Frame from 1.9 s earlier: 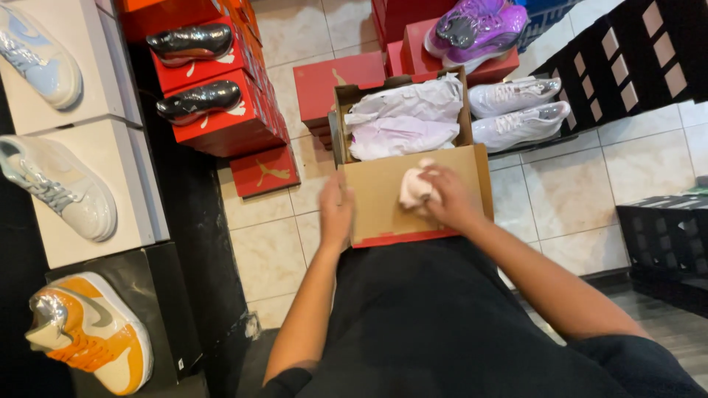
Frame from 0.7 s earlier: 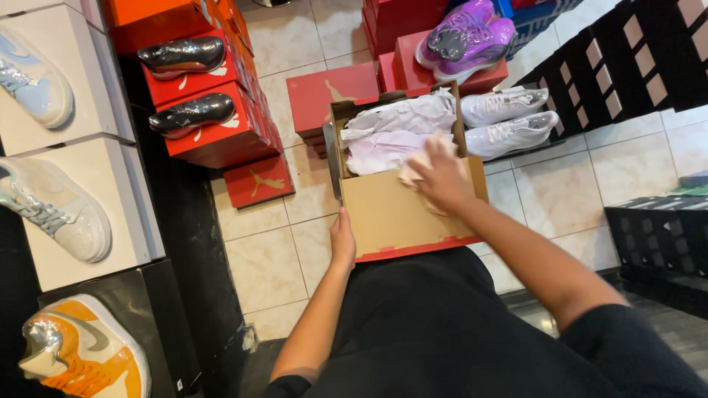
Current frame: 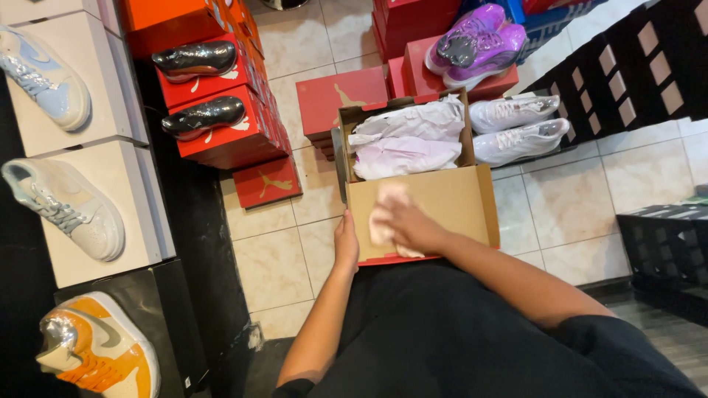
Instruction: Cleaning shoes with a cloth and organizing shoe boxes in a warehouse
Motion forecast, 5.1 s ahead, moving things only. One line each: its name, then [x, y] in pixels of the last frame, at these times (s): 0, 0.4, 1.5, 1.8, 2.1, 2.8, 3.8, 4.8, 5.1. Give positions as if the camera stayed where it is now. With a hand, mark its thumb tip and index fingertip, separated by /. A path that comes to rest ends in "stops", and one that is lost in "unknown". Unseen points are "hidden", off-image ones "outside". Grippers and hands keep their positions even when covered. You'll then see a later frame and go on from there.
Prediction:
pale pink cloth: [387, 216] [568, 132] [351, 179] [284, 186] [297, 194] [281, 186] [291, 191] [373, 100] [366, 88]
red Puma shoe box: [414, 175] [422, 140] [281, 163] [242, 179] [256, 185] [254, 182] [257, 177] stops
left hand: [346, 214]/[353, 208] [328, 171]/[344, 165] [228, 180]/[236, 180] [214, 204]/[218, 206] [229, 204]/[229, 206] [225, 189]/[227, 194] [277, 173]/[274, 169] [313, 104]/[303, 109] [306, 103]/[298, 108]
right hand: [393, 235]/[375, 221] [566, 104]/[563, 115] [330, 159]/[345, 146] [271, 171]/[288, 161] [289, 185]/[300, 179] [280, 176]/[284, 173] [286, 191]/[297, 178] [366, 88]/[386, 84] [358, 74]/[372, 75]

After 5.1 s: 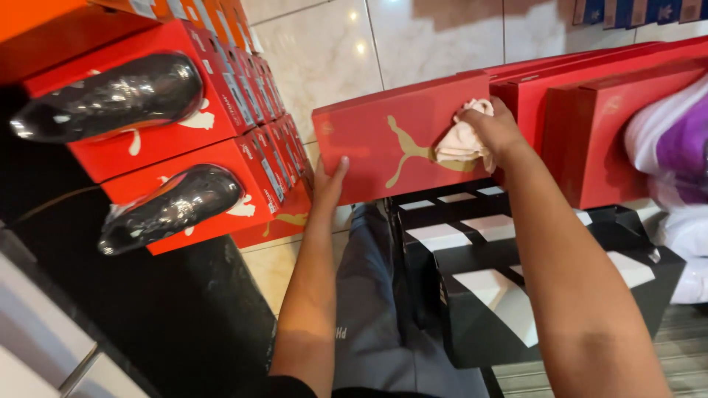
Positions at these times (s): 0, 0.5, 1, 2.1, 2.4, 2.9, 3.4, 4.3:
pale pink cloth: [465, 137] outside outside [466, 342] [609, 253] [618, 314] outside [508, 385]
red Puma shoe box: [403, 137] [510, 383] outside outside outside outside outside outside
left hand: [349, 156]/[330, 147] [365, 362]/[336, 307] outside/[440, 357] [453, 382]/[440, 360] outside/[457, 374] outside/[482, 376] outside/[480, 369] outside/[477, 371]
right hand: [456, 114]/[474, 100] outside outside [454, 342]/[463, 300] [592, 252]/[594, 230] [617, 309]/[609, 274] outside outside/[481, 375]

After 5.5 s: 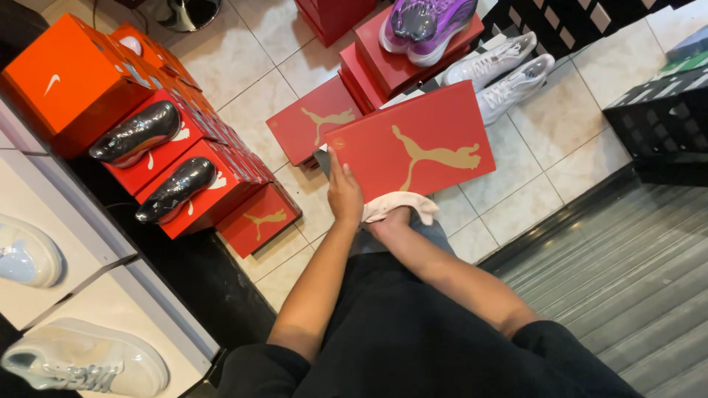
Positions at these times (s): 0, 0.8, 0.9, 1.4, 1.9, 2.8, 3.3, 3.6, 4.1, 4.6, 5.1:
pale pink cloth: [398, 206] [388, 223] [397, 199] [351, 196] [350, 204] [459, 80] [325, 185] [325, 189] [387, 235] [477, 245] [428, 276]
red Puma shoe box: [409, 144] [410, 157] [410, 153] [418, 156] [414, 155] [414, 157] [412, 156] [431, 157] [431, 203] [436, 219] [430, 217]
left hand: [347, 168]/[331, 148] [364, 197]/[353, 172] [404, 226]/[393, 191] [345, 180]/[344, 181] [348, 190]/[354, 199] [466, 76]/[458, 82] [331, 181]/[328, 183] [322, 190]/[329, 188] [389, 238]/[382, 219] [388, 263]/[385, 248] [371, 271]/[360, 252]
right hand: [416, 191]/[392, 180] [380, 230]/[374, 222] [389, 213]/[380, 213] [444, 147]/[478, 92] [447, 141]/[479, 91] [444, 141]/[475, 91] [444, 143]/[471, 92] [533, 135]/[526, 106] [534, 215]/[523, 183] [471, 245]/[465, 224] [445, 296]/[430, 290]

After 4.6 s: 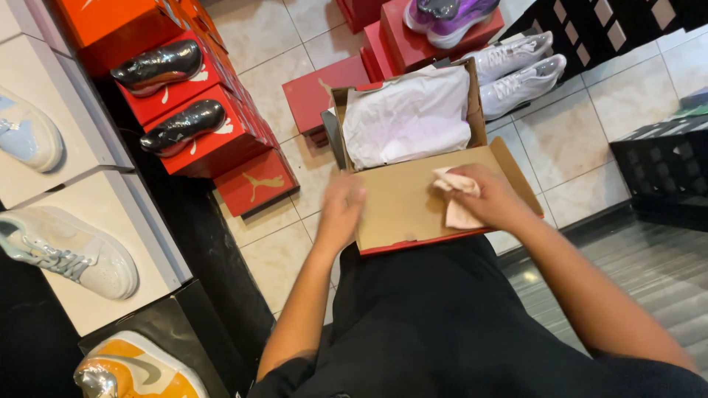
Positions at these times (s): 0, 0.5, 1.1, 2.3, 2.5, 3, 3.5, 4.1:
pale pink cloth: [457, 197] [403, 221] [419, 211] [566, 187] [627, 157] [499, 131] [390, 152] [287, 172]
red Puma shoe box: [420, 160] [417, 166] [417, 165] [416, 150] [423, 119] [411, 116] [311, 159] [250, 189]
left hand: [366, 194]/[367, 186] [349, 209]/[343, 193] [350, 211]/[345, 194] [323, 187]/[345, 174] [324, 159]/[341, 154] [347, 128]/[337, 136] [252, 198]/[253, 198] [220, 224]/[225, 224]
right hand: [450, 196]/[449, 175] [417, 239]/[403, 237] [435, 232]/[418, 230] [590, 160]/[548, 184] [615, 141]/[604, 164] [469, 102]/[468, 103] [353, 143]/[357, 124] [265, 168]/[279, 156]

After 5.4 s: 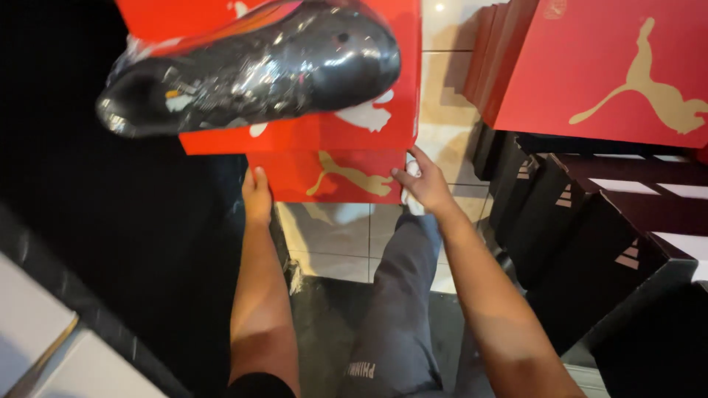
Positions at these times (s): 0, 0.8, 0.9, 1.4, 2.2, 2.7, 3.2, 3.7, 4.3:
pale pink cloth: [413, 186] outside outside outside outside hidden outside outside outside
red Puma shoe box: [608, 72] [608, 72] [608, 72] [633, 57] outside outside outside outside outside
left hand: [261, 169]/[255, 163] [457, 234]/[450, 213] [476, 220]/[469, 201] [555, 51]/[500, 39] outside unknown
right hand: [389, 176]/[403, 147] outside outside outside outside unknown

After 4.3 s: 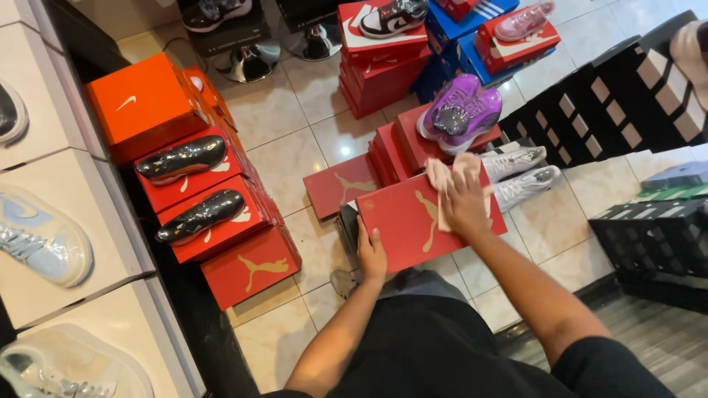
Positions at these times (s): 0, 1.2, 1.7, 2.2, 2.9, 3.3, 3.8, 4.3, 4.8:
pale pink cloth: [456, 182] [396, 216] [395, 217] [412, 214] [496, 180] [508, 246] [476, 212] [478, 206] [437, 292]
red Puma shoe box: [427, 216] [444, 196] [435, 193] [459, 205] [482, 192] [497, 193] [474, 211] [453, 214] [454, 216]
left hand: [378, 231]/[359, 217] [376, 226]/[357, 213] [371, 231]/[357, 217] [379, 225]/[363, 215] [367, 224]/[350, 215] [404, 197]/[387, 177] [415, 216]/[399, 192] [407, 216]/[394, 193] [414, 226]/[396, 206]
right hand: [439, 194]/[442, 181] [405, 242]/[386, 227] [389, 240]/[379, 221] [424, 238]/[407, 219] [482, 183]/[475, 168] [514, 223]/[499, 227] [482, 204]/[480, 196] [487, 199]/[479, 194] [470, 287]/[457, 278]

